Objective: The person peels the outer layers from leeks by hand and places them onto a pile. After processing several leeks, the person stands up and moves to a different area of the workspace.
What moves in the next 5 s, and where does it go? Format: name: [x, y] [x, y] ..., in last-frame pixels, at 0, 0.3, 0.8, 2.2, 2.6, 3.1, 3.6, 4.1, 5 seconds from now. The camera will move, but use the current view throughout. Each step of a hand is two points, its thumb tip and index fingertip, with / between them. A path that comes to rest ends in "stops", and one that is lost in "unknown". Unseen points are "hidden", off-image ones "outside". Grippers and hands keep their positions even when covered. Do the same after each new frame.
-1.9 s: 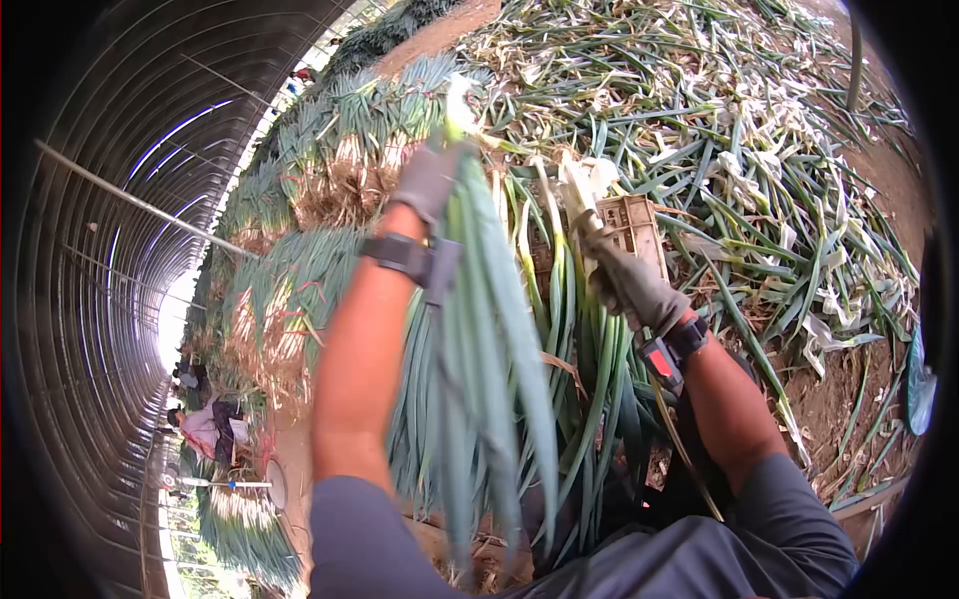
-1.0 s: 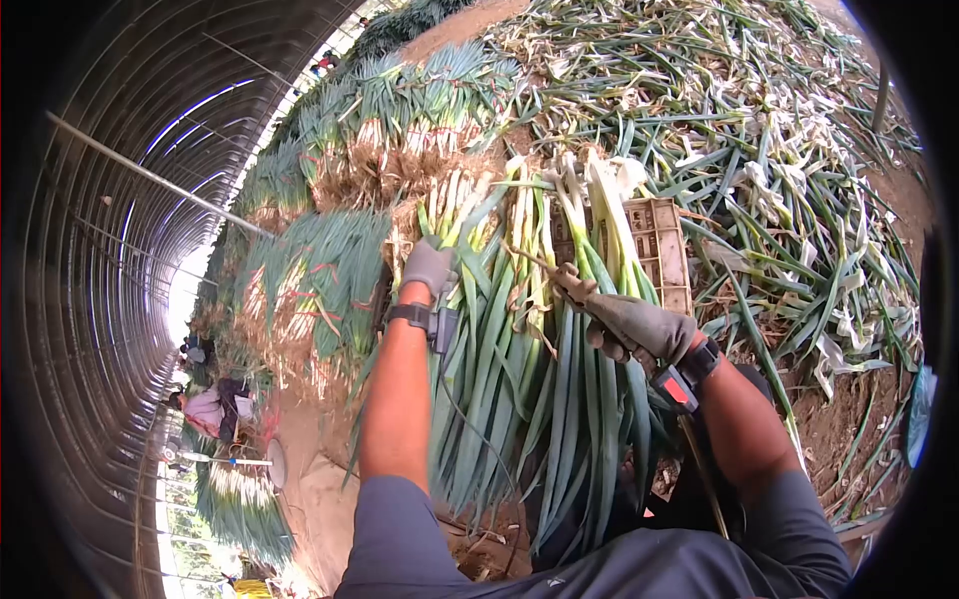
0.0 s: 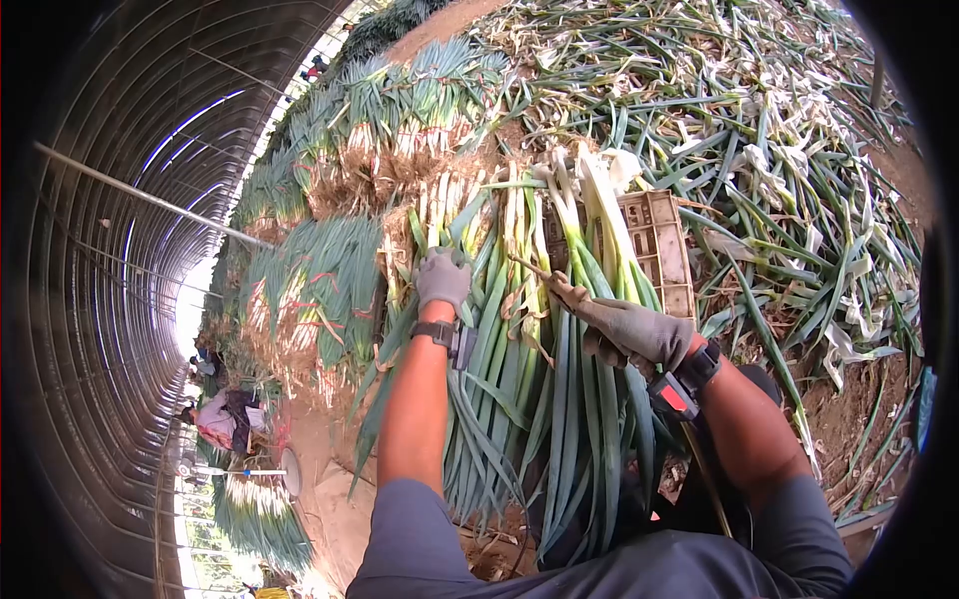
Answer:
air nozzle gun with hose: [559, 285] [560, 291] [592, 265] [540, 322] [527, 315] [522, 317] [618, 259] [555, 311] [559, 286]
loose green leek leaf: [470, 214] [433, 182] [505, 159] [505, 159] [505, 159] hidden hidden hidden hidden
leek: hidden hidden hidden [510, 350] [512, 371] [486, 404] [516, 289] [552, 326] [552, 326]
left hand: [468, 266]/[454, 255] [409, 192]/[417, 192] [440, 279]/[419, 278] [531, 363]/[498, 333] [538, 393]/[505, 364] [527, 400]/[499, 369] [564, 259]/[528, 232] [506, 298]/[498, 290] [487, 290]/[488, 289]
right hand: [578, 297]/[587, 339] [578, 301]/[590, 345] [603, 274]/[612, 327] [546, 337]/[562, 340] [529, 324]/[549, 330] [517, 335]/[548, 326] [637, 277]/[628, 298] [568, 324]/[577, 335] [569, 296]/[578, 325]

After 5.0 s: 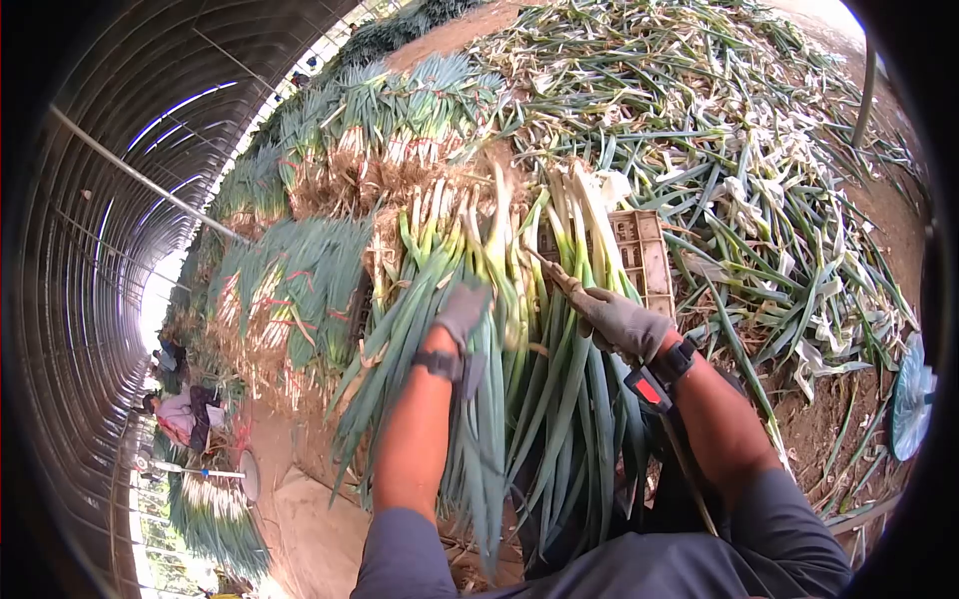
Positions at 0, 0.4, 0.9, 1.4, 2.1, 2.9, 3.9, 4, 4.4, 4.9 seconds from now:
air nozzle gun with hose: [563, 280] [569, 272] [541, 320] [547, 301] [555, 294] [550, 302] [550, 289] [549, 290] [604, 251] [560, 296]
leek: [491, 277] [423, 252] [445, 273] hidden hidden hidden hidden hidden hidden hidden
leek: hidden hidden [496, 276] [500, 291] [520, 288] [526, 339] [526, 359] [526, 356] [525, 258] [583, 295]
left hand: [485, 288]/[484, 288] [438, 272]/[435, 259] [508, 305]/[479, 276] [510, 291]/[490, 285] [525, 314]/[505, 276] [535, 368]/[514, 329] [532, 394]/[515, 354] [532, 388]/[513, 349] [536, 266]/[505, 224] [517, 312]/[511, 308]
right hand: [574, 289]/[578, 319] [584, 280]/[587, 322] [545, 325]/[560, 338] [551, 316]/[563, 324] [560, 306]/[577, 311] [550, 300]/[572, 312] [553, 292]/[572, 306] [555, 294]/[574, 305] [609, 255]/[605, 293] [578, 311]/[582, 333]

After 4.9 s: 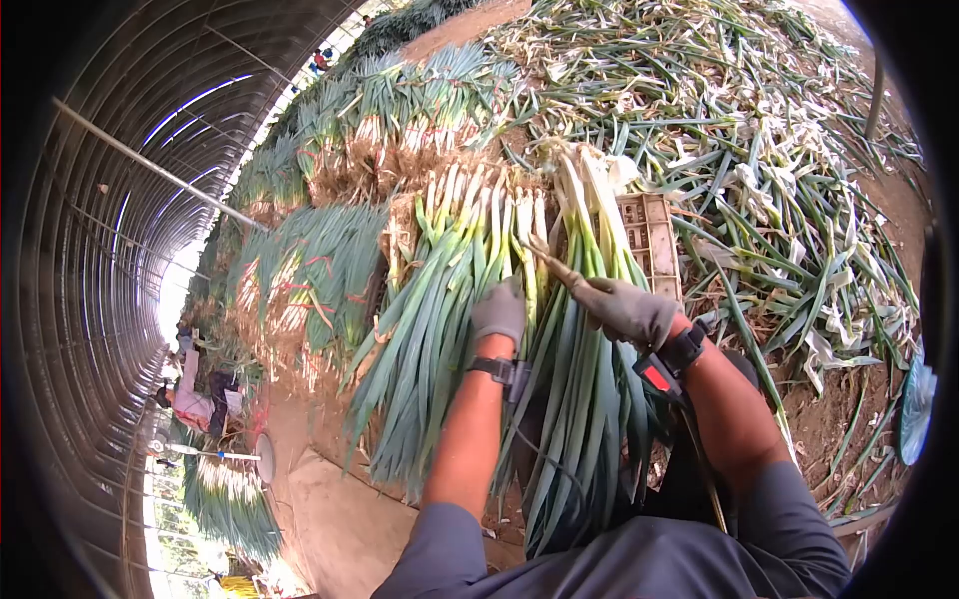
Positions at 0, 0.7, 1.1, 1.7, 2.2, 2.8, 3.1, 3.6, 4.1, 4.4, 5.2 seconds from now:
air nozzle gun with hose: [560, 270] [552, 297] [541, 277] [533, 283] [519, 283] [598, 243] [599, 245] [578, 243] [549, 270] [552, 249] [531, 283]
leek: [506, 258] [506, 283] [488, 280] [505, 332] [500, 347] [445, 182] [513, 182] [576, 258] stops
leek: hidden hidden hidden hidden hidden hidden hidden [497, 244] [495, 244] [495, 247] [518, 327]
left hand: [523, 289]/[518, 285] [519, 289]/[500, 277] [505, 269]/[485, 248] [515, 340]/[499, 314] [511, 355]/[493, 332] [457, 142]/[450, 123] [529, 153]/[511, 132] [568, 293]/[563, 268] [505, 261]/[494, 254] [515, 250]/[492, 237] [528, 350]/[505, 319]
right hand: [576, 283]/[582, 307] [562, 309]/[578, 326] [547, 295]/[562, 313] [535, 290]/[555, 304] [519, 289]/[537, 299] [609, 253]/[614, 289] [616, 239]/[631, 293] [592, 256]/[591, 287] [555, 277]/[567, 310] [558, 256]/[568, 292] [531, 290]/[554, 302]

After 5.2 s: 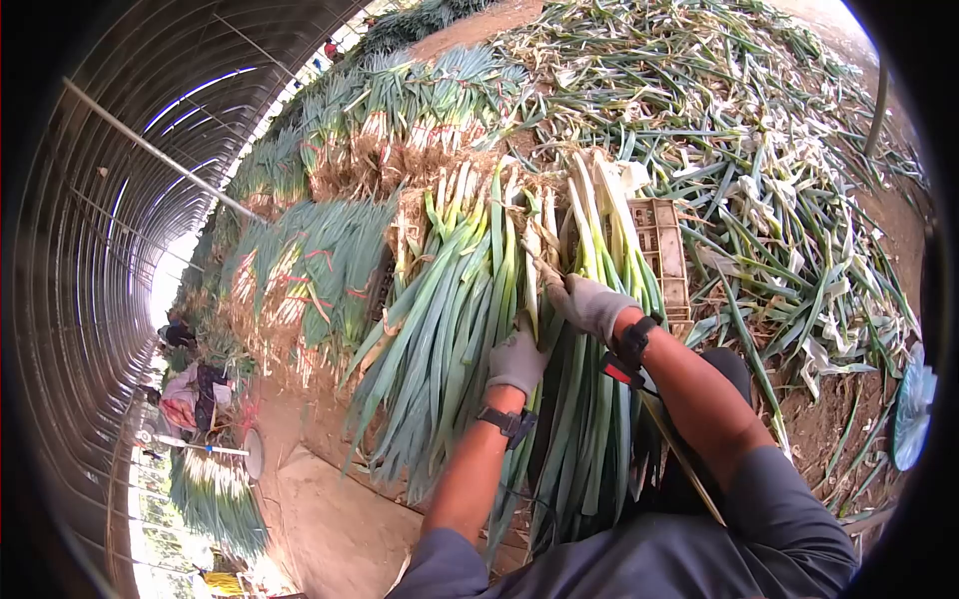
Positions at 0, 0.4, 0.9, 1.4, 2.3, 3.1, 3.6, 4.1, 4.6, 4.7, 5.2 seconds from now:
air nozzle gun with hose: [550, 277] [555, 271] [559, 262] [637, 209] [549, 271] [544, 272] [542, 268] [615, 240] [631, 226] stops
leek: [532, 322] [534, 322] [510, 332] [579, 223] [580, 250] [580, 250] [580, 250] [580, 250] hidden hidden hidden
leek: hidden hidden hidden hidden [507, 241] [514, 307] [510, 321] [508, 217] [595, 238] [592, 232] hidden
left hand: [542, 345]/[520, 313] [546, 347]/[524, 312] [527, 342]/[501, 303] [588, 220]/[565, 204] [522, 244]/[498, 232] [526, 329]/[510, 319] [522, 337]/[507, 319] [527, 222]/[514, 220] [612, 240]/[563, 212] [605, 239]/[561, 210] [574, 242]/[548, 219]
right hand: [551, 283]/[570, 298] [546, 281]/[558, 291] [562, 283]/[575, 308] [656, 214]/[650, 254] [568, 265]/[576, 290] [532, 272]/[555, 299] [533, 270]/[546, 295] [625, 238]/[632, 288] [660, 221]/[650, 259] [662, 220]/[649, 256] [668, 222]/[652, 248]

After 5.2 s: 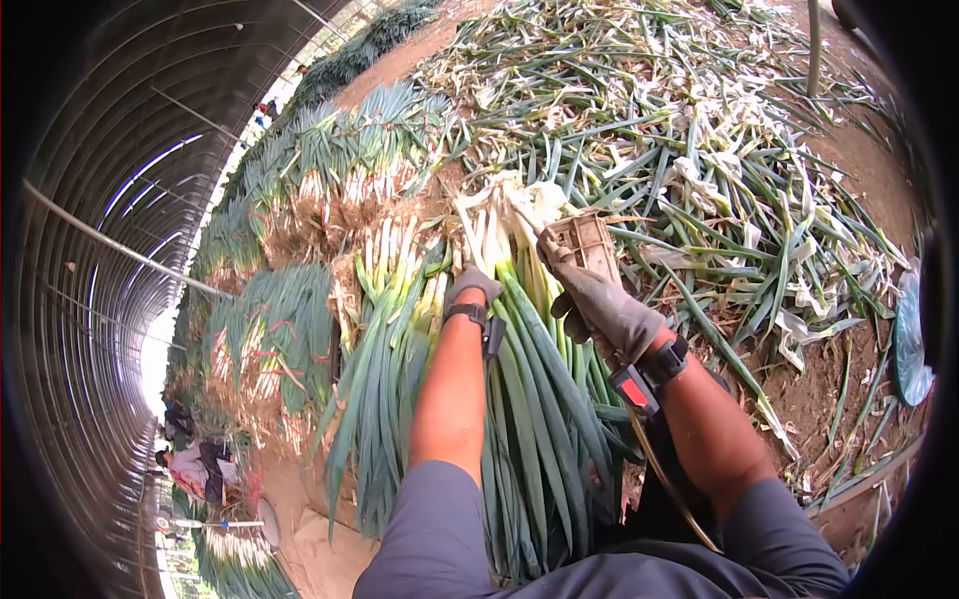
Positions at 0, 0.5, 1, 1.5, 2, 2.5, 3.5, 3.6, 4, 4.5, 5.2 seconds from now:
air nozzle gun with hose: [551, 249] [542, 274] [496, 536] hidden hidden hidden hidden outside outside outside hidden
bunch of leeks: [487, 277] [406, 286] [266, 407] [448, 509] [466, 513] [500, 523] outside outside outside outside hidden
left hand: [494, 287]/[466, 266] [421, 279]/[406, 261] [275, 407]/[258, 366] [464, 524]/[417, 476] [485, 522]/[437, 479] [527, 524]/[478, 462] outside outside outside outside outside
right hand: [559, 267]/[554, 293] [555, 284]/[553, 325] [502, 591]/[473, 556] [438, 404]/[419, 413] [448, 460]/[433, 460] [541, 358]/[510, 362] [662, 237]/[655, 236] [626, 253]/[620, 251] [549, 293]/[545, 286] [540, 281]/[533, 270] [558, 262]/[555, 251]

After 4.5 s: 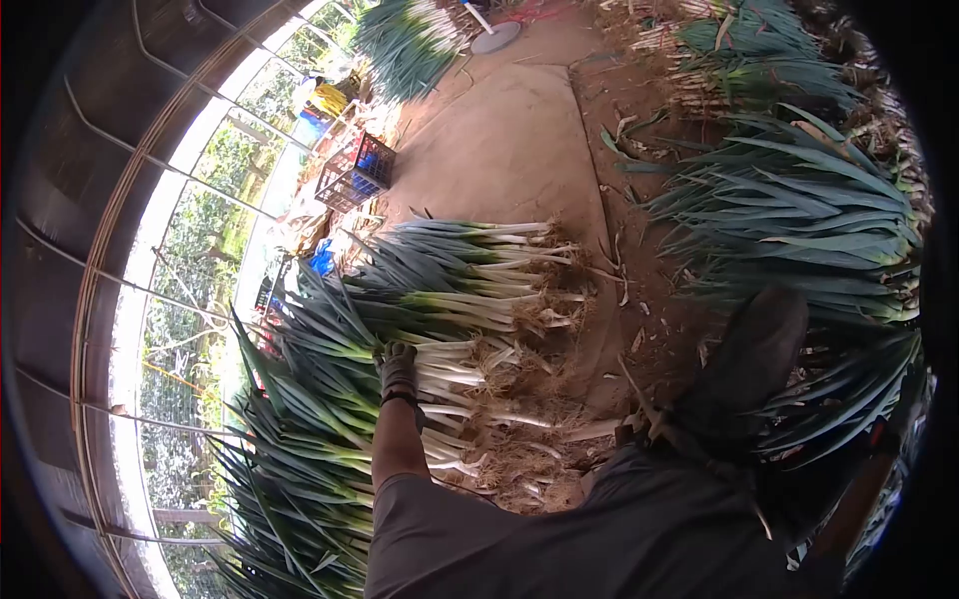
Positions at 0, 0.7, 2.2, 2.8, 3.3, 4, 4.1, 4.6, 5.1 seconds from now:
bunch of leeks: hidden hidden hidden [917, 366] [902, 367] [875, 380] [876, 356] [804, 176] [613, 109]
left hand: [410, 359]/[414, 348] [661, 283]/[656, 286] unknown

